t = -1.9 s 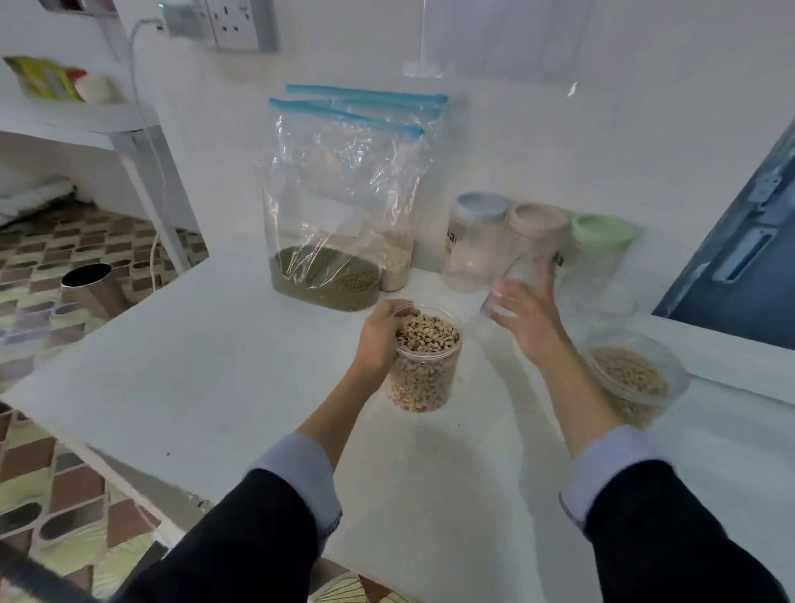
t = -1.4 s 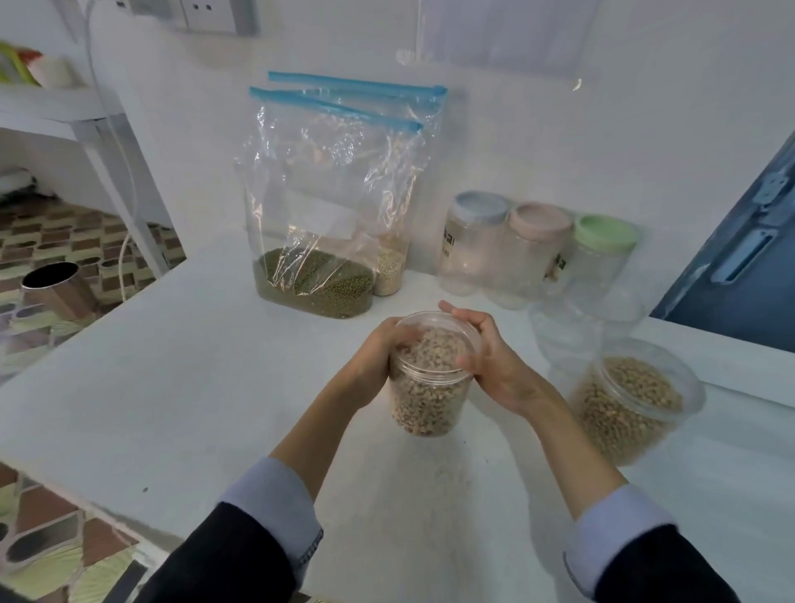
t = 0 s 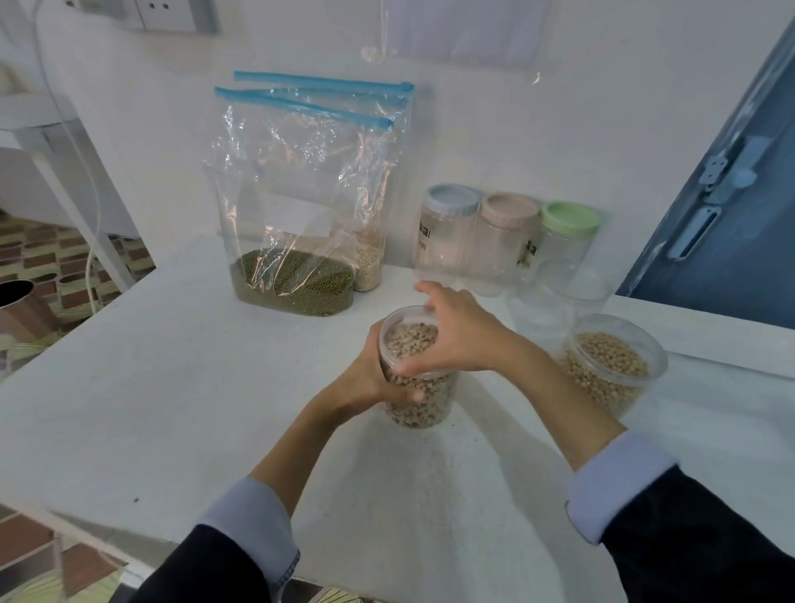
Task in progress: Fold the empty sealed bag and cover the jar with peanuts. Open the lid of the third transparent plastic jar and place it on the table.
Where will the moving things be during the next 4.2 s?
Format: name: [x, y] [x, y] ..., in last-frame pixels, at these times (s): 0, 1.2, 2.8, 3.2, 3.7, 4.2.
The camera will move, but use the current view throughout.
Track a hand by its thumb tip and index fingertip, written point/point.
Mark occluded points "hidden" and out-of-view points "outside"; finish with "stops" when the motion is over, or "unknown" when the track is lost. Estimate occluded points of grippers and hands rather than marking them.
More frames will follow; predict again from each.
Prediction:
clear plastic jar of peanuts: [417, 374] [630, 465] [605, 435] stops
clear lid of the peanut jar: [416, 337] [618, 421] stops
clear plastic jar for mung beans: [556, 310] [556, 310] [365, 331] [369, 354] [360, 359] [361, 349]
clear lid of the mung bean jar: [573, 285] [573, 285] [363, 301] [350, 312] [338, 316] [404, 248]
left hand: [423, 405]/[410, 322] [628, 479]/[591, 388] [383, 358]/[359, 310] [379, 372]/[371, 322] [377, 378]/[365, 302] [370, 380]/[355, 313]
right hand: [392, 369]/[413, 286] [564, 446]/[546, 376] [325, 307]/[358, 280] [279, 291]/[319, 334] [327, 319]/[298, 316] [393, 246]/[399, 219]

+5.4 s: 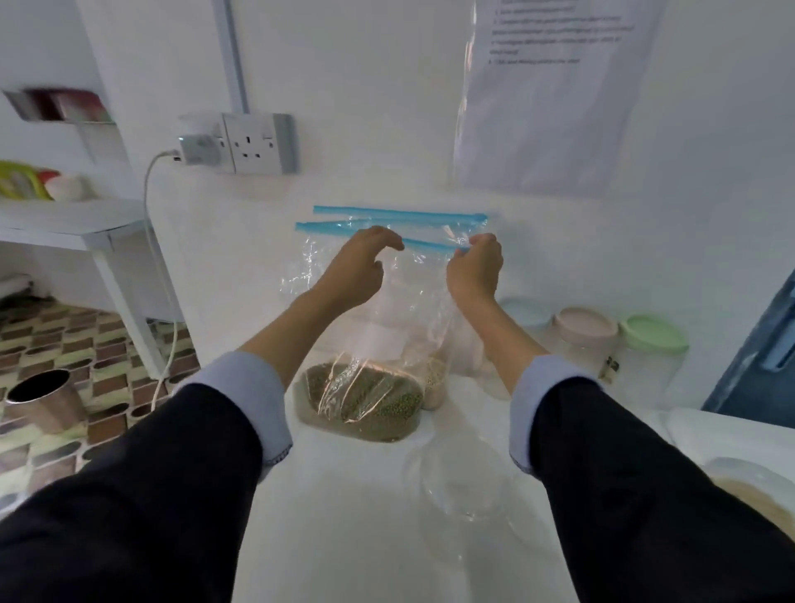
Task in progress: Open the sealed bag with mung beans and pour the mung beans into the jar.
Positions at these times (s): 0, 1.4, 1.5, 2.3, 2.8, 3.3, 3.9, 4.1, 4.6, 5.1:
zip bag of mung beans: [370, 338] [365, 344] [365, 343] [318, 376] [299, 396] [298, 401] [304, 402] [304, 402] [304, 395] [311, 388]
left hand: [370, 261]/[394, 243] [281, 243]/[280, 243] [281, 240]/[283, 239] [269, 208]/[277, 209] [293, 219]/[308, 215] [278, 238]/[282, 281] [308, 260]/[311, 288] [300, 276]/[314, 287] [194, 292]/[195, 288] [277, 240]/[295, 236]
right hand: [469, 250]/[476, 239] [464, 258]/[455, 256] [465, 257]/[455, 254] [326, 270]/[327, 273] [292, 241]/[309, 281] [294, 273]/[291, 284] [304, 271]/[290, 276] [295, 295]/[289, 284] [386, 271]/[390, 270] [370, 262]/[362, 247]

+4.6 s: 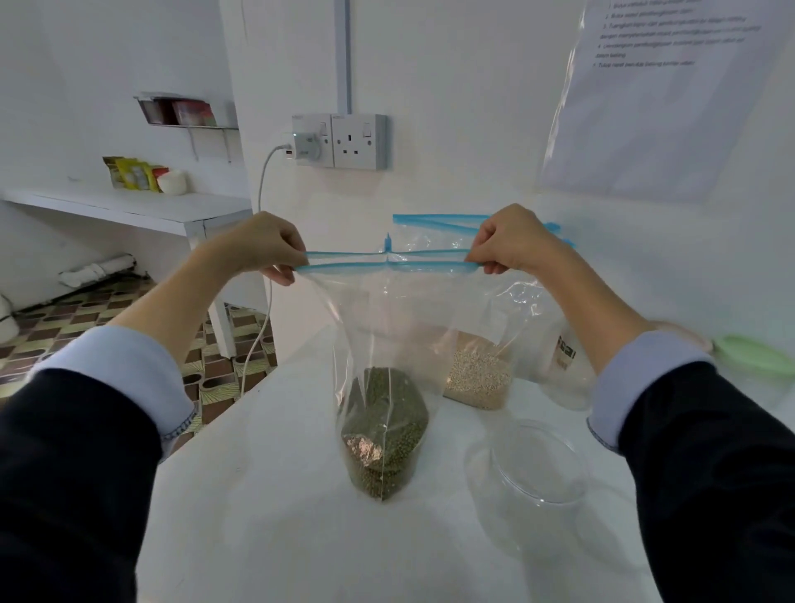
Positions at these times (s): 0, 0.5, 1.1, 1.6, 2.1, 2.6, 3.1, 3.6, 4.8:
zip bag of mung beans: [385, 367] [392, 361] [402, 359] [402, 358] [409, 327] [415, 317] [423, 297] [434, 276] [443, 284]
left hand: [302, 263]/[303, 259] [375, 223]/[390, 222] [382, 238]/[385, 231] [378, 243]/[386, 248] [345, 332]/[352, 345] [343, 330]/[365, 349] [336, 316]/[352, 324] [322, 285]/[326, 281] [298, 205]/[305, 198]
right hand: [473, 259]/[478, 257] [459, 248]/[454, 234] [377, 230]/[405, 215] [393, 231]/[402, 224] [379, 180]/[382, 182] [381, 138]/[387, 142] [418, 133]/[418, 144] [488, 119]/[483, 132] [569, 132]/[575, 141]

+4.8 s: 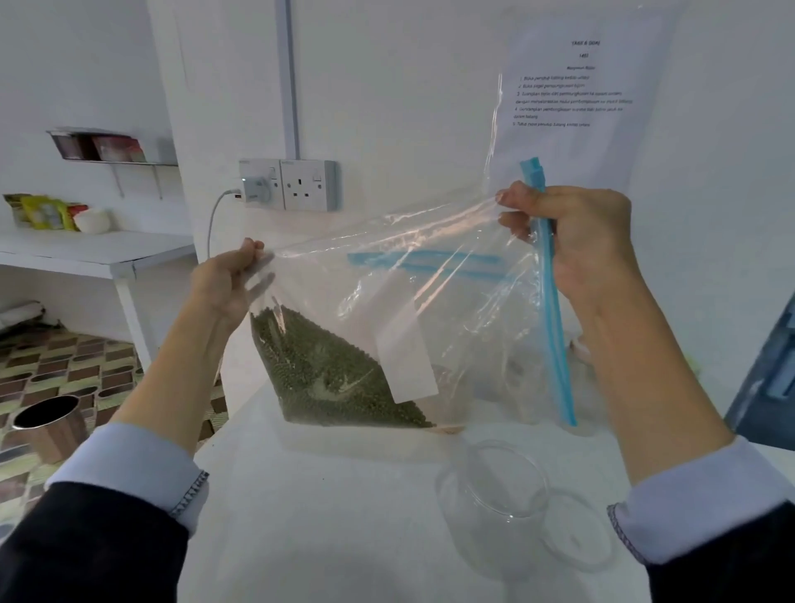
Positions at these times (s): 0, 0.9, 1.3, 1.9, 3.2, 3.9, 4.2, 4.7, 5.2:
zip bag of mung beans: [404, 321] [415, 337] [412, 357] [403, 357] [413, 364] [411, 365] [414, 365] [407, 364] [406, 366]
left hand: [254, 251]/[263, 246] [259, 222]/[274, 240] [243, 226]/[266, 244] [235, 193]/[257, 217] [230, 185]/[240, 213] [258, 201]/[253, 215] [260, 206]/[253, 219] [245, 187]/[252, 223] [260, 204]/[250, 219]
right hand: [502, 189]/[507, 196] [572, 230]/[559, 226] [562, 262]/[551, 266] [555, 277]/[542, 281] [559, 293]/[553, 298] [548, 291]/[542, 296] [540, 287]/[535, 291] [529, 285]/[524, 291] [528, 284]/[524, 292]

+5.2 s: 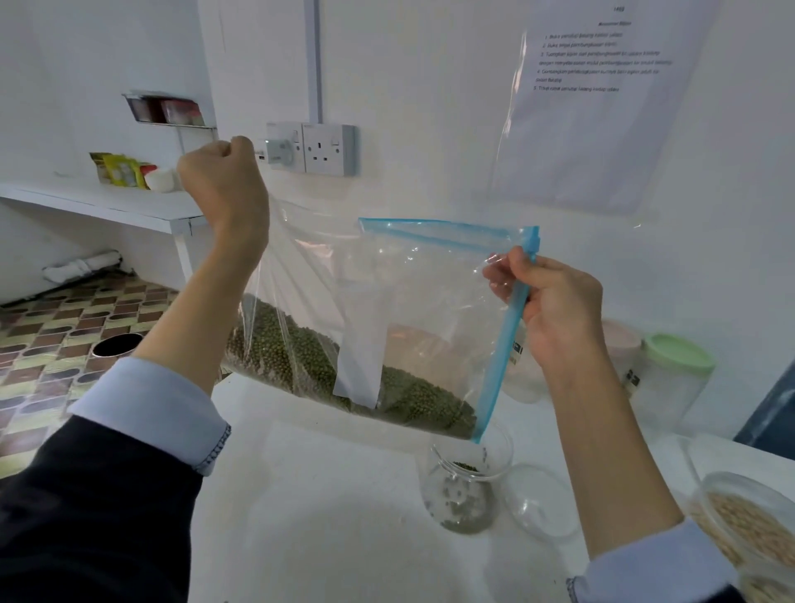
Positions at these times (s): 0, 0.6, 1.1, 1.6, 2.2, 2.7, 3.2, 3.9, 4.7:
zip bag of mung beans: [371, 321] [371, 322] [368, 321] [357, 317] [354, 314] [358, 317] [351, 316] stops
left hand: [252, 160]/[234, 172] [258, 158]/[253, 180] [248, 156]/[237, 176] [237, 158]/[228, 175] [230, 160]/[228, 177] [234, 166]/[224, 184] [230, 162]/[219, 182] [225, 150]/[221, 172] [233, 141]/[223, 168]
right hand: [502, 253]/[495, 261] [502, 252]/[496, 259] [498, 250]/[494, 256] [482, 249]/[477, 255] [478, 243]/[474, 249] [483, 243]/[479, 248] [472, 244]/[469, 249] [472, 239]/[466, 247] [472, 249]/[467, 258]

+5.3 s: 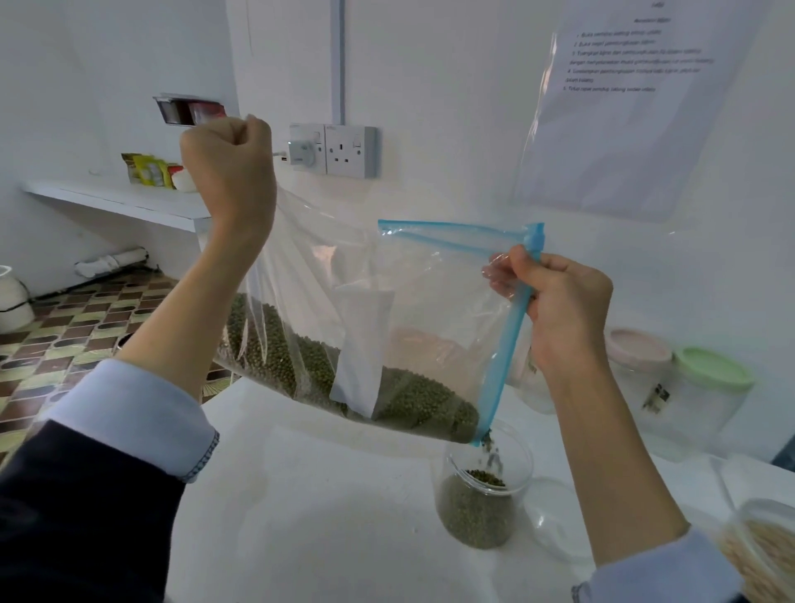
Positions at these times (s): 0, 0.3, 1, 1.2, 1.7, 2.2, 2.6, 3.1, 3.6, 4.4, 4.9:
left hand: [251, 128]/[240, 160] [249, 124]/[248, 161] [241, 124]/[244, 162] [245, 123]/[240, 158] [243, 123]/[242, 158] [244, 126]/[244, 158] [249, 125]/[248, 160] [255, 127]/[257, 162] [248, 115]/[245, 147] [257, 115]/[240, 140] [259, 113]/[242, 138]

